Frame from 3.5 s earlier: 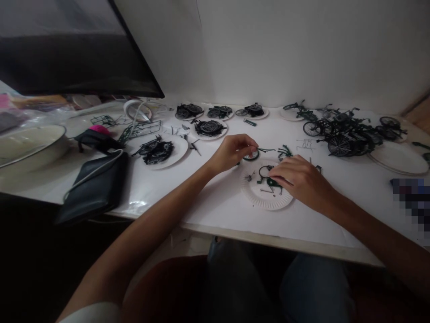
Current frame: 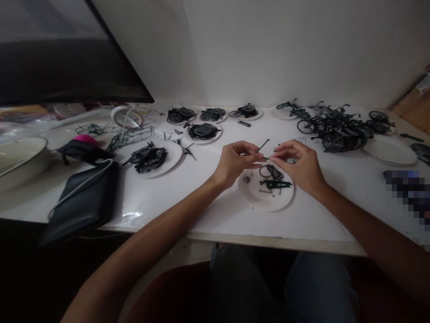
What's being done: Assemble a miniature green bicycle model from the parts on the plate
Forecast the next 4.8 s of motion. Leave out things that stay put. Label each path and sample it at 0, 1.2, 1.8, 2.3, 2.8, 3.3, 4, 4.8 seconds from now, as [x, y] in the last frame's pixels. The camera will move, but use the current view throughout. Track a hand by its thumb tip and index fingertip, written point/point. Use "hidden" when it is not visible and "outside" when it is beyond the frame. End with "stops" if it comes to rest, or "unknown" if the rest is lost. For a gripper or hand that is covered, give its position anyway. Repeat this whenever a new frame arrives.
thin green forked bicycle part: [260, 152] [262, 153] [261, 152] [264, 152] [263, 153] [263, 152] [242, 134] [246, 140]
small gray screwdriver: [290, 160] hidden hidden hidden hidden hidden hidden [296, 189]
left hand: [266, 155]/[258, 153] [269, 159]/[263, 152] [268, 157]/[258, 156] [270, 159]/[261, 150] [263, 156]/[255, 169] [263, 157]/[256, 168] [243, 138]/[233, 153] [246, 143]/[237, 157]
right hand: [270, 160]/[276, 153] [269, 163]/[275, 159] [271, 160]/[276, 159] [272, 160]/[282, 158] [274, 160]/[285, 158] [273, 160]/[285, 158] [254, 175]/[253, 178] [286, 188]/[280, 192]

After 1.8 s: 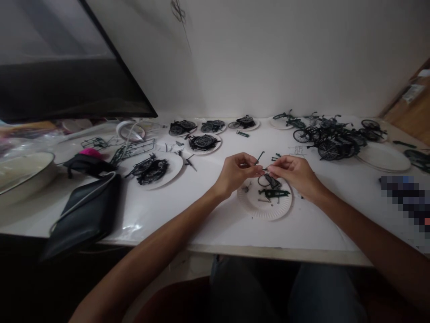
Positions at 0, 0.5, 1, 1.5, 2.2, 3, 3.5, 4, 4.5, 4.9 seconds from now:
thin green forked bicycle part: [258, 161] [261, 162] [260, 163] [260, 162] [239, 146] [244, 151] [245, 152] [246, 153] [247, 154] [252, 162]
small gray screwdriver: hidden hidden hidden hidden hidden [293, 197] [291, 193] [290, 185] [289, 177] [288, 170]
left hand: [265, 166]/[256, 166] [266, 168]/[258, 160] [260, 166]/[253, 178] [260, 166]/[254, 178] [241, 149]/[232, 163] [244, 154]/[235, 167] [245, 155]/[238, 168] [245, 156]/[238, 167] [247, 157]/[239, 168] [250, 165]/[238, 173]
right hand: [268, 169]/[273, 168] [269, 170]/[279, 167] [271, 170]/[281, 167] [270, 169]/[281, 167] [252, 184]/[251, 187] [283, 197]/[278, 201] [279, 191]/[274, 196] [257, 188]/[254, 192] [257, 185]/[255, 194] [269, 170]/[280, 170]

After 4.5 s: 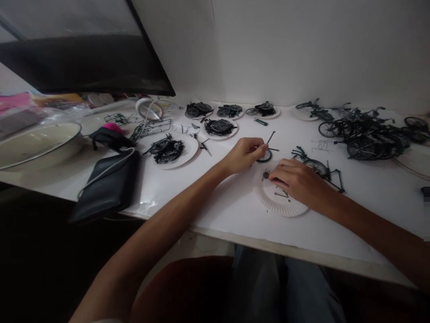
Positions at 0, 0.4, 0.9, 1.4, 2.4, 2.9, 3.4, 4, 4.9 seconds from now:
thin green forked bicycle part: [269, 144] [275, 152] [287, 168] [288, 170] [285, 168] [285, 168] [266, 148] [270, 150] [287, 150]
left hand: [269, 146]/[259, 158] [272, 155]/[259, 162] [281, 176]/[267, 178] [281, 181]/[266, 180] [280, 176]/[264, 178] [280, 174]/[263, 177] [263, 155]/[250, 160] [270, 154]/[255, 163] [285, 153]/[272, 167]
right hand: [277, 178]/[273, 187] [295, 163]/[308, 165] [295, 159]/[308, 157] [292, 161]/[305, 159] [295, 163]/[302, 160] [295, 164]/[296, 155] [289, 167]/[281, 164] [290, 167]/[281, 167] [295, 161]/[293, 162]

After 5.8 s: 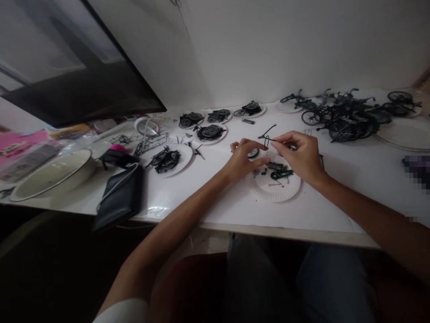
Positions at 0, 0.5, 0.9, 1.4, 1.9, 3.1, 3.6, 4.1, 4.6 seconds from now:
thin green forked bicycle part: [266, 135] [268, 134] [265, 137] [264, 136] [262, 143] [247, 138] [247, 141] [249, 141] [274, 182]
green triangular bicycle frame: [322, 162] [322, 162] [322, 162] [322, 162] [322, 162] [322, 162] [322, 162] [312, 171] [324, 192]
small gray screwdriver: hidden hidden hidden hidden [288, 151] hidden [322, 141] [338, 169] hidden
left hand: [268, 160]/[266, 151] [262, 154]/[265, 157] [271, 163]/[263, 155] [257, 142]/[252, 142] [259, 149]/[257, 151] [243, 142]/[243, 142] [244, 144]/[243, 144] [245, 144]/[243, 144] [263, 184]/[262, 182]
right hand: [272, 144]/[273, 143] [272, 144]/[275, 144] [271, 146]/[272, 146] [273, 144]/[275, 144] [271, 150]/[273, 151] [296, 143]/[291, 142] [306, 144]/[302, 143] [332, 171]/[316, 171] [346, 203]/[332, 201]

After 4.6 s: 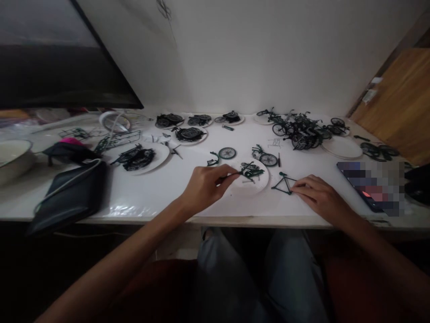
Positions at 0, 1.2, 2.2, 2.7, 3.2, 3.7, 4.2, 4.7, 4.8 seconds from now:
thin green forked bicycle part: [245, 175] hidden [285, 176] [293, 182] [291, 184] [286, 185] stops
green triangular bicycle frame: [284, 185] [284, 184] [290, 185] [293, 187] [292, 190] [291, 193] stops
left hand: [235, 176]/[235, 175] [216, 164]/[219, 159] [282, 183]/[289, 178] [286, 181]/[291, 181] [282, 184]/[294, 185] [280, 185]/[283, 187] [283, 183]/[286, 188] stops
right hand: [299, 193]/[290, 192] [298, 192]/[293, 187] [294, 191]/[297, 185] [296, 193]/[300, 192] [294, 197]/[298, 194] [294, 200]/[300, 198] [293, 206]/[299, 200] stops

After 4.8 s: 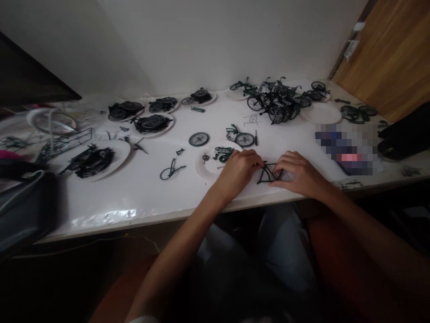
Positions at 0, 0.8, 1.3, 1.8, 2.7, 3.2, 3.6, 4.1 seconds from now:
thin green forked bicycle part: [265, 165] [258, 168] [253, 170] stops
left hand: [259, 163]/[263, 168] [257, 165]/[262, 170] [250, 159]/[254, 156] [150, 137]/[157, 141] [184, 150]/[188, 149] [221, 125]/[225, 125] [199, 118]/[203, 123] [215, 155]/[212, 153]
right hand: [270, 183]/[275, 177] [272, 184]/[267, 180] [272, 183]/[267, 173] [273, 183]/[268, 178] [279, 178]/[270, 177] [281, 173]/[276, 173] [283, 173]/[279, 175] [284, 171]/[278, 172]

